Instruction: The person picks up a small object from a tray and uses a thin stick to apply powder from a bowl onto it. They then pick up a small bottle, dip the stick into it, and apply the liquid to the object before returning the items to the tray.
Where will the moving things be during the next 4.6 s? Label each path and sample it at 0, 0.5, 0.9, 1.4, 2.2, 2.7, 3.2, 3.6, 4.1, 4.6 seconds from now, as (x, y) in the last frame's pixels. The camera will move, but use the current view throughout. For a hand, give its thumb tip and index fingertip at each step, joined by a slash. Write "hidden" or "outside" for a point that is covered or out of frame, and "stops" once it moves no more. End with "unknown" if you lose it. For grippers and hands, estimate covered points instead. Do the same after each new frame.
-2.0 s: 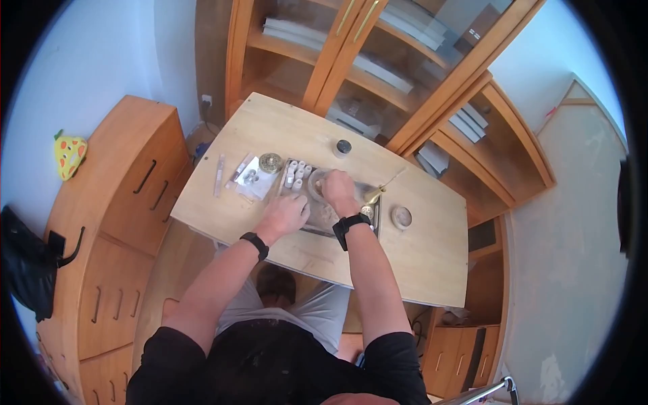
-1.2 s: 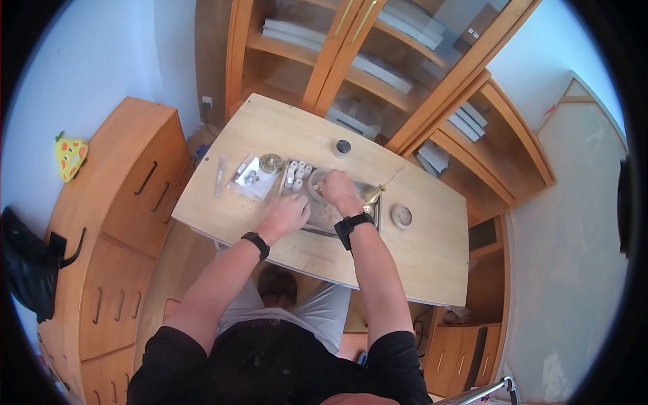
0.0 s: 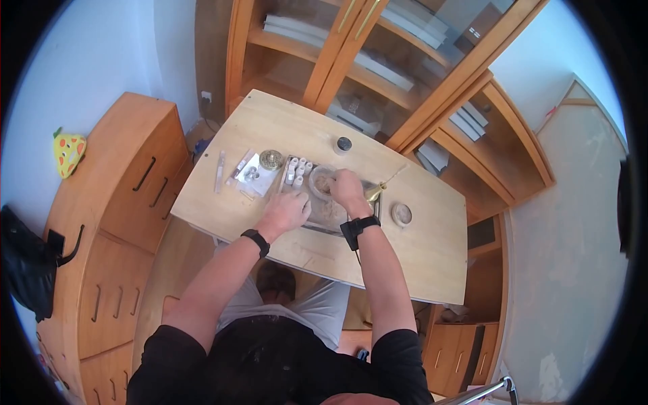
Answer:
brass ash press: (329, 181) (338, 182) (333, 185) (342, 201) (341, 214) stops
right hand: (328, 180)/(335, 181) (339, 180)/(343, 181) (344, 183)/(341, 183) (351, 198)/(351, 200) (344, 212)/(347, 214) (343, 213)/(346, 212) stops

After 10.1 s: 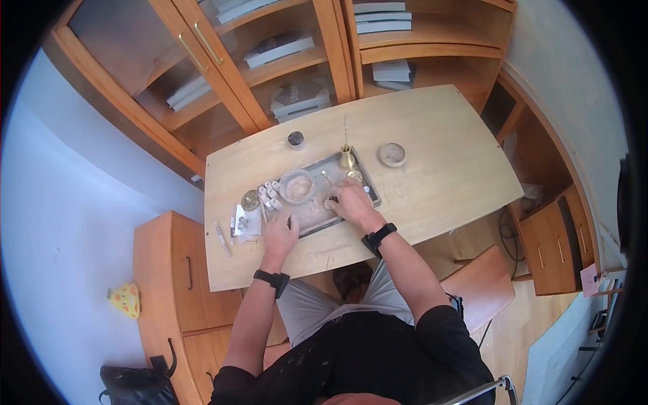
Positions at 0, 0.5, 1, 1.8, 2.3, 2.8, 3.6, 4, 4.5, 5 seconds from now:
right hand: (329, 203)/(334, 199) (330, 202)/(334, 198) (330, 203)/(335, 198) (329, 204)/(332, 199) (328, 205)/(329, 198) (331, 197)/(333, 193) (335, 191)/(337, 188) (331, 198)/(334, 193) (332, 199)/(334, 196) (334, 188)/(342, 193)

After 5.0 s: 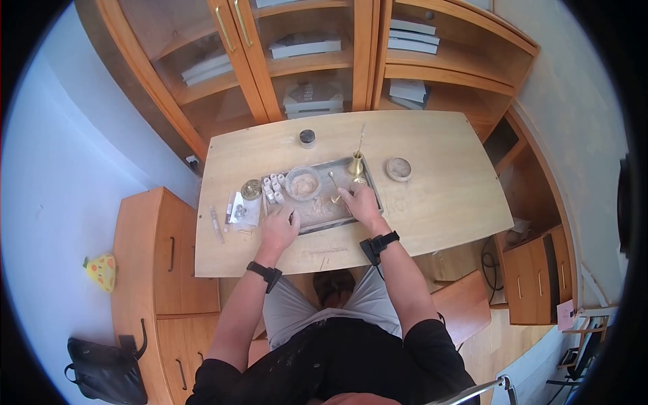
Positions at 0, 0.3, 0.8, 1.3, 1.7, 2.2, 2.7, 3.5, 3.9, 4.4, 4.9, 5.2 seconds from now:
brass ash press: (335, 198) (332, 198) (333, 194) (332, 196) (332, 200) (332, 204) (330, 205) (332, 205) (333, 204) (335, 200) (348, 185) (347, 186)
right hand: (340, 191)/(346, 197) (339, 197)/(340, 194) (341, 194)/(342, 193) (338, 198)/(336, 190) (336, 201)/(336, 197) (334, 203)/(337, 199) (335, 204)/(335, 200) (334, 204)/(336, 200) (334, 203)/(336, 200) (336, 198)/(340, 197) (347, 180)/(349, 179) (358, 155)/(363, 157)

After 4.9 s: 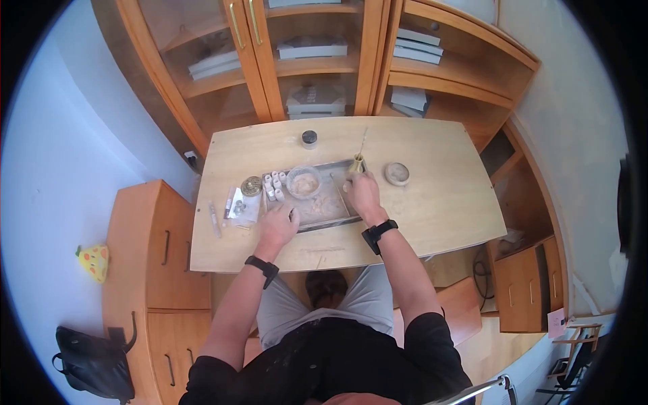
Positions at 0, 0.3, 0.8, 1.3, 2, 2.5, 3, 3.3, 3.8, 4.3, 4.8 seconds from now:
clear plastic powder bowl: (304, 183) (304, 183) (304, 183) (304, 183) (298, 176) (288, 170) (281, 169) (282, 168) (286, 170) (286, 173) (291, 175)
thin brass-handled feather brush: (362, 143) (363, 143) (366, 137) (343, 190) (335, 207) (331, 186) (324, 177) (317, 189) (349, 197) (306, 213) (320, 220)
left hand: (295, 211)/(291, 213) (295, 211)/(291, 213) (294, 211)/(289, 213) (294, 208)/(288, 201) (295, 191)/(293, 184) (284, 188)/(280, 182) (274, 188)/(271, 184) (274, 189)/(272, 184) (280, 190)/(277, 185) (281, 192)/(278, 187) (285, 193)/(282, 189)
right hand: (347, 182)/(349, 181) (359, 158)/(364, 159) (361, 144)/(364, 140) (346, 194)/(347, 192) (336, 210)/(335, 207) (332, 190)/(333, 188) (327, 178)/(326, 176) (319, 192)/(322, 191) (348, 200)/(351, 202) (315, 218)/(320, 219) (329, 220)/(334, 222)

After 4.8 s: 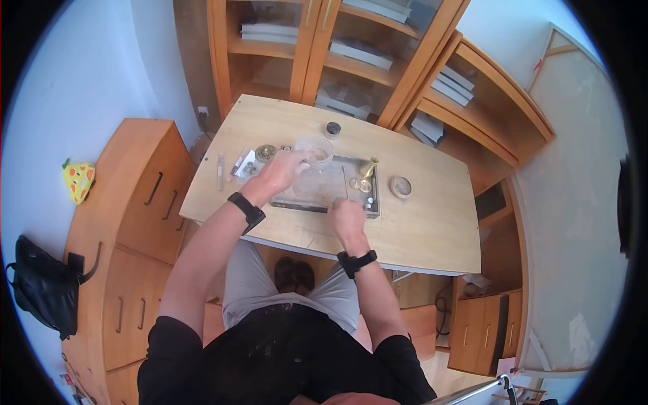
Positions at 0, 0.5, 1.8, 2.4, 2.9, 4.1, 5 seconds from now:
clear plastic powder bowl: (315, 153) (312, 153) (312, 151) (306, 148) (307, 147) (301, 146) (310, 151)
thin brass-handled feather brush: (324, 204) (344, 194) (316, 202) (340, 178) (308, 193) (314, 188) (297, 198)
left hand: (306, 166)/(304, 162) (304, 166)/(300, 161) (303, 164)/(299, 160) (298, 160)/(295, 156) (298, 160)/(296, 156) (292, 159)/(290, 155) (302, 163)/(300, 157)
right hand: (333, 206)/(336, 210) (347, 202)/(349, 207) (328, 206)/(331, 209) (348, 184)/(349, 188) (317, 198)/(319, 200) (319, 191)/(321, 192) (309, 209)/(310, 212)

